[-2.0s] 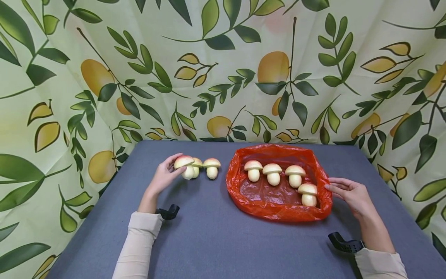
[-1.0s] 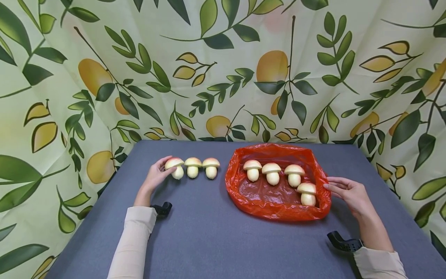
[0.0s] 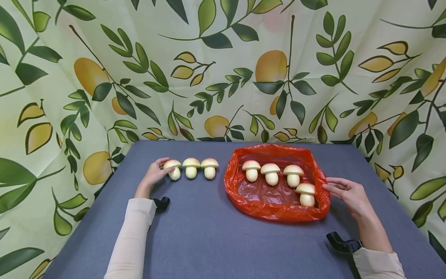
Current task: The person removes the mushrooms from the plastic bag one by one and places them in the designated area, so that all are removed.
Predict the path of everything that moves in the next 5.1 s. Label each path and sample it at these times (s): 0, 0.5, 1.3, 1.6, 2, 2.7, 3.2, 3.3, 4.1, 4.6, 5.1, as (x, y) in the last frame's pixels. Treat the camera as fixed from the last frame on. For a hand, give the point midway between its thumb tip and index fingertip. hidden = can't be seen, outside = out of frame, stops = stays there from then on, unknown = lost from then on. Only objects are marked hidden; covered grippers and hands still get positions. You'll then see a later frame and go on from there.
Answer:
left hand: (172, 163) (172, 162) (173, 159) (172, 159) (171, 159) (170, 157) (178, 159) (181, 160) (204, 166) (216, 166) (230, 170)

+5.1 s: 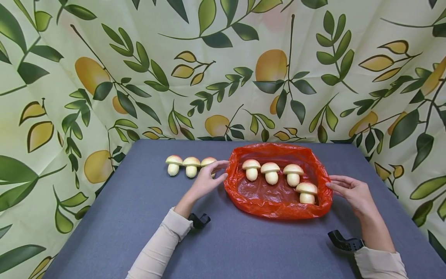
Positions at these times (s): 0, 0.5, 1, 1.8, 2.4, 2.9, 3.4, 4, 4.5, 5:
left hand: (230, 169) (239, 173) (252, 177) (271, 180) (284, 183) (296, 187) (307, 188) (312, 187) (314, 188) (308, 190)

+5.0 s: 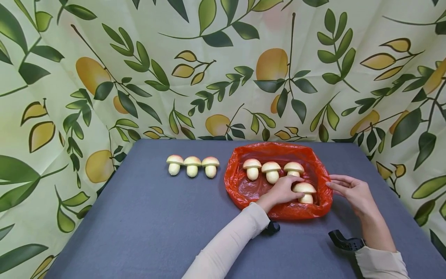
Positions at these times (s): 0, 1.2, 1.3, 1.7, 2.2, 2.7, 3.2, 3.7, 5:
red-capped toy mushroom: (305, 191) (306, 195) (306, 194) (301, 193) (299, 191) (295, 185) (292, 182) (282, 184) (240, 189)
left hand: (309, 189) (313, 193) (312, 192) (307, 191) (304, 189) (302, 180) (296, 177) (286, 179) (241, 184)

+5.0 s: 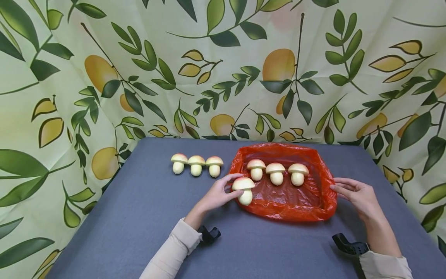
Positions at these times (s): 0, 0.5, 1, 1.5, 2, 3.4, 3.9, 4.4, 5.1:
red-capped toy mushroom: (244, 189) (227, 187) (217, 186) (215, 188) hidden (213, 183) stops
left hand: (245, 185) (228, 183) (218, 182) (216, 183) unknown

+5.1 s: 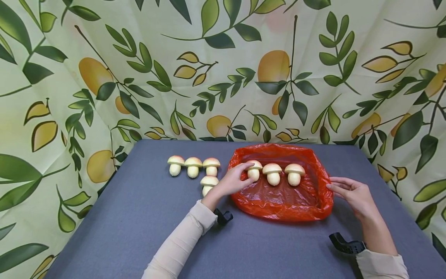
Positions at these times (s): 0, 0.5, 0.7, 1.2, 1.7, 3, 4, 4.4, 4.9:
red-capped toy mushroom: (254, 170) (254, 170) (255, 170) (255, 171) (257, 178) (260, 185) (261, 181) (259, 179) (254, 178)
left hand: (257, 172) (261, 167) (261, 167) (261, 168) (262, 176) (266, 181) (267, 176) (264, 173) (259, 172)

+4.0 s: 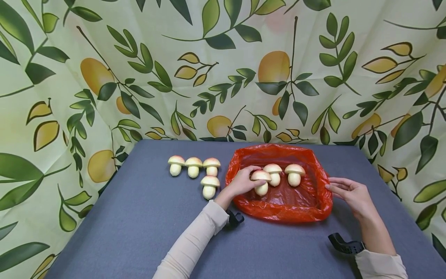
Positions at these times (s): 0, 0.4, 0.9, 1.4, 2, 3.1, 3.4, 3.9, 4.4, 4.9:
red-capped toy mushroom: (261, 181) (259, 179) (254, 178) (249, 179) (240, 182) (209, 188) (206, 186) (197, 182) (192, 182) (188, 183)
left hand: (267, 176) (264, 173) (259, 173) (253, 173) (244, 177) (210, 183) (207, 180) (198, 177) (192, 177) (188, 177)

